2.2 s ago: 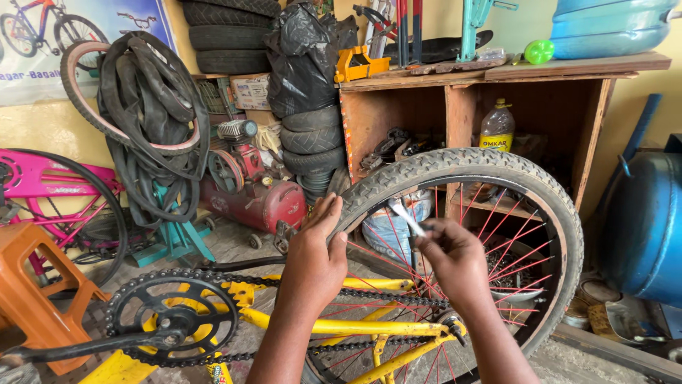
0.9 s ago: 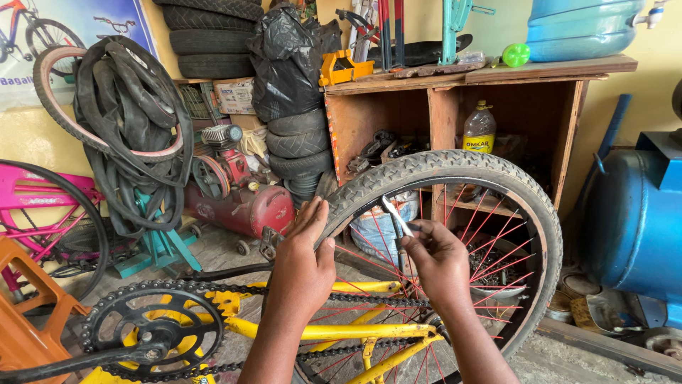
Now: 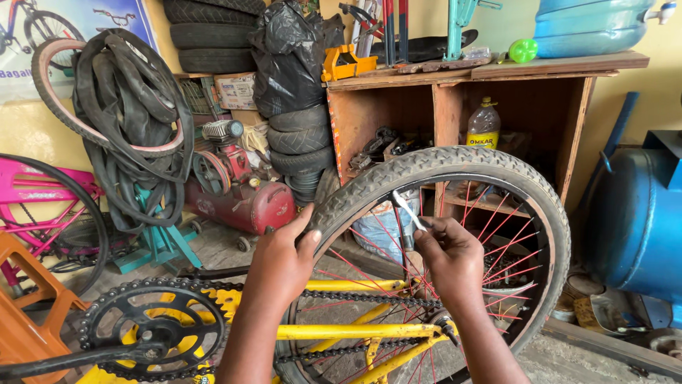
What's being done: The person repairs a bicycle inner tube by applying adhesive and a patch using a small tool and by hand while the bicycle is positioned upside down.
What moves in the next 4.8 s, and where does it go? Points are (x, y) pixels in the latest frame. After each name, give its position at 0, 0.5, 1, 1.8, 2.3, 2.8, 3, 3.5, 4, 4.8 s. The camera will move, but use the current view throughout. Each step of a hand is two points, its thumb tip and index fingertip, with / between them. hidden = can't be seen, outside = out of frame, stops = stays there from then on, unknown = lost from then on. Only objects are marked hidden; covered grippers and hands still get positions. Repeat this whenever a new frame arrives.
white toothbrush: (415, 219) (406, 223) (445, 208) (558, 221) (553, 244) (528, 215) (519, 205) (487, 193) (494, 191) (481, 186)
bicycle wheel with red spokes: (424, 288) (423, 288) (419, 287) (400, 279) (411, 272) (425, 280) (440, 278) stops
left hand: (316, 234)/(309, 206) (319, 221)/(307, 201) (321, 227)/(304, 203) (382, 218)/(358, 175) (542, 167)/(523, 151) (476, 154)/(447, 146) (456, 149)/(445, 146) stops
right hand: (419, 233)/(419, 224) (409, 235)/(411, 225) (440, 225)/(443, 215) (560, 239)/(563, 232) (555, 252)/(556, 245) (539, 223)/(538, 215) (521, 206)/(518, 198) (486, 198)/(481, 187) (488, 191)/(482, 183) (475, 189)/(469, 183)

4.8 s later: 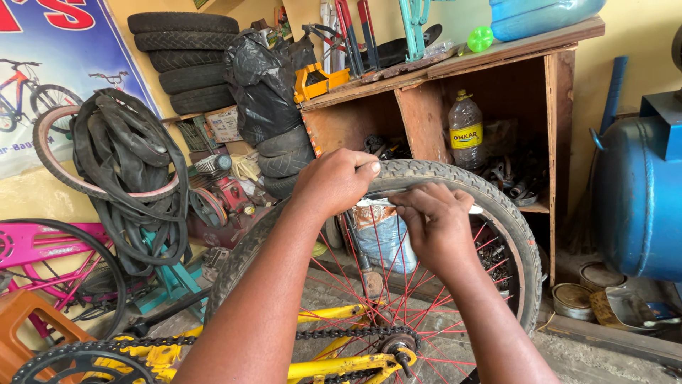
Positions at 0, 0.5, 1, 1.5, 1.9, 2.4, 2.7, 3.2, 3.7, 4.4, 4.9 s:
white toothbrush: (407, 205) (427, 203) (426, 208) (417, 207) (427, 208) (413, 204) (429, 213) (417, 231) (412, 223) (386, 228) (388, 222)
left hand: (374, 167)/(375, 165) (369, 168)/(372, 165) (359, 170)/(361, 164) (354, 171)/(354, 164) (353, 171)/(353, 165) (347, 173)/(347, 166) (312, 181)/(311, 178) (361, 174)/(360, 162) stops
right hand: (401, 209)/(395, 203) (425, 207)/(423, 202) (423, 213)/(421, 207) (416, 211)/(413, 205) (427, 205)/(422, 201) (410, 209)/(406, 204) (437, 217)/(437, 209) (414, 250)/(417, 235) (411, 242)/(416, 232) (391, 240)/(391, 228) (391, 236)/(392, 225)

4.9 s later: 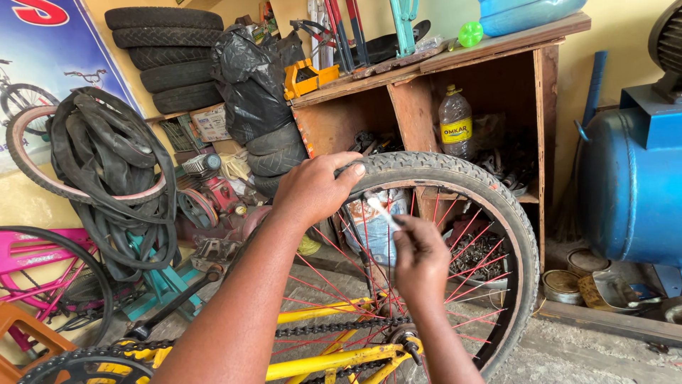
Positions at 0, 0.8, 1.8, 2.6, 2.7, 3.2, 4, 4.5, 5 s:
white toothbrush: (390, 220) (381, 218) (410, 213) (433, 206) (434, 204) (439, 194) (433, 193) (407, 197) (385, 205)
left hand: (360, 170)/(360, 157) (360, 171)/(359, 160) (351, 175)/(349, 161) (346, 176)/(344, 163) stops
right hand: (394, 233)/(395, 222) (399, 229)/(396, 215) (417, 222)/(415, 210) (439, 208)/(436, 196) (442, 206)/(435, 197) (443, 198)/(435, 189) (439, 198)/(428, 187) (414, 205)/(399, 194) (393, 207)/(378, 204)

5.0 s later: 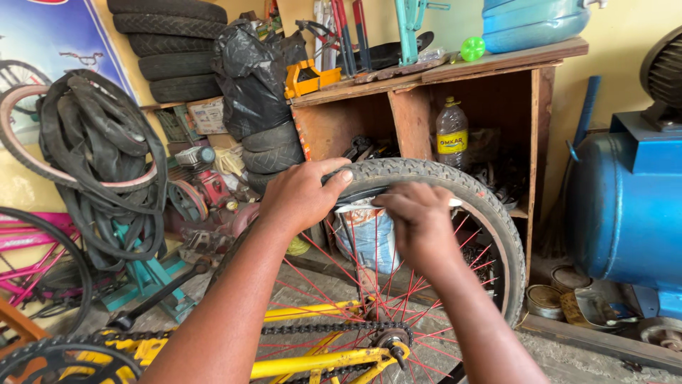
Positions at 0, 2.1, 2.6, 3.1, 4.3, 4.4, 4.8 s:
white toothbrush: (388, 206) outside outside outside (473, 255) (451, 242) (431, 231)
bicycle wheel with red spokes: (369, 304) hidden hidden hidden (367, 314) (371, 319) (388, 314)
right hand: (396, 208)/(381, 204) outside outside outside (472, 272)/(466, 261) (452, 256)/(448, 245) (431, 248)/(430, 240)

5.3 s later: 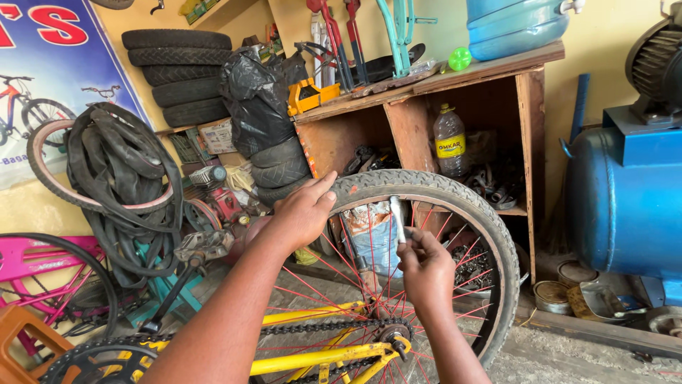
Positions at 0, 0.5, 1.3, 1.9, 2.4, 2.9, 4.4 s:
white toothbrush: (401, 228) (361, 242) (341, 250) (342, 251) (337, 263) (358, 225) (364, 221)
left hand: (330, 195)/(331, 173) (330, 191)/(330, 172) (320, 170)/(333, 177) (319, 170)/(333, 178) (321, 171)/(336, 181) (330, 169)/(347, 181) (331, 169)/(346, 181)
right hand: (401, 245)/(403, 233) (366, 252)/(367, 240) (354, 256)/(351, 243) (346, 258)/(341, 247) (342, 261)/(335, 251) (353, 237)/(338, 233) (374, 225)/(355, 222)

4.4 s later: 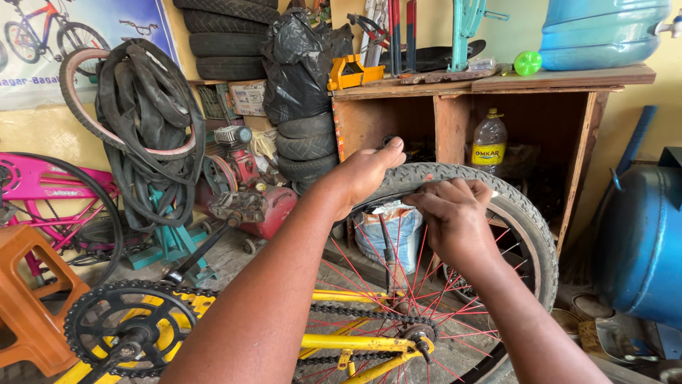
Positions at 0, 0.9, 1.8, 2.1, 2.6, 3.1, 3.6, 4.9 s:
white toothbrush: (421, 203) (397, 206) (460, 197) (448, 193) (460, 198) (455, 194) (504, 205) (524, 215)
bicycle wheel with red spokes: (413, 305) (412, 305) (409, 304) (408, 304) (410, 301) (408, 302) (405, 300) (398, 300)
left hand: (397, 141)/(401, 159) (392, 142)/(398, 159) (386, 144)/(394, 160) (381, 147)/(390, 161) (370, 150)/(381, 161) (362, 151)/(373, 162) (383, 155)/(373, 167) (409, 168)/(411, 157)
right hand: (430, 209)/(412, 202) (408, 213)/(384, 204) (466, 198)/(450, 190) (447, 200)/(430, 193) (465, 201)/(453, 197) (460, 198)/(446, 192) (506, 207)/(501, 199) (515, 213)/(508, 205)

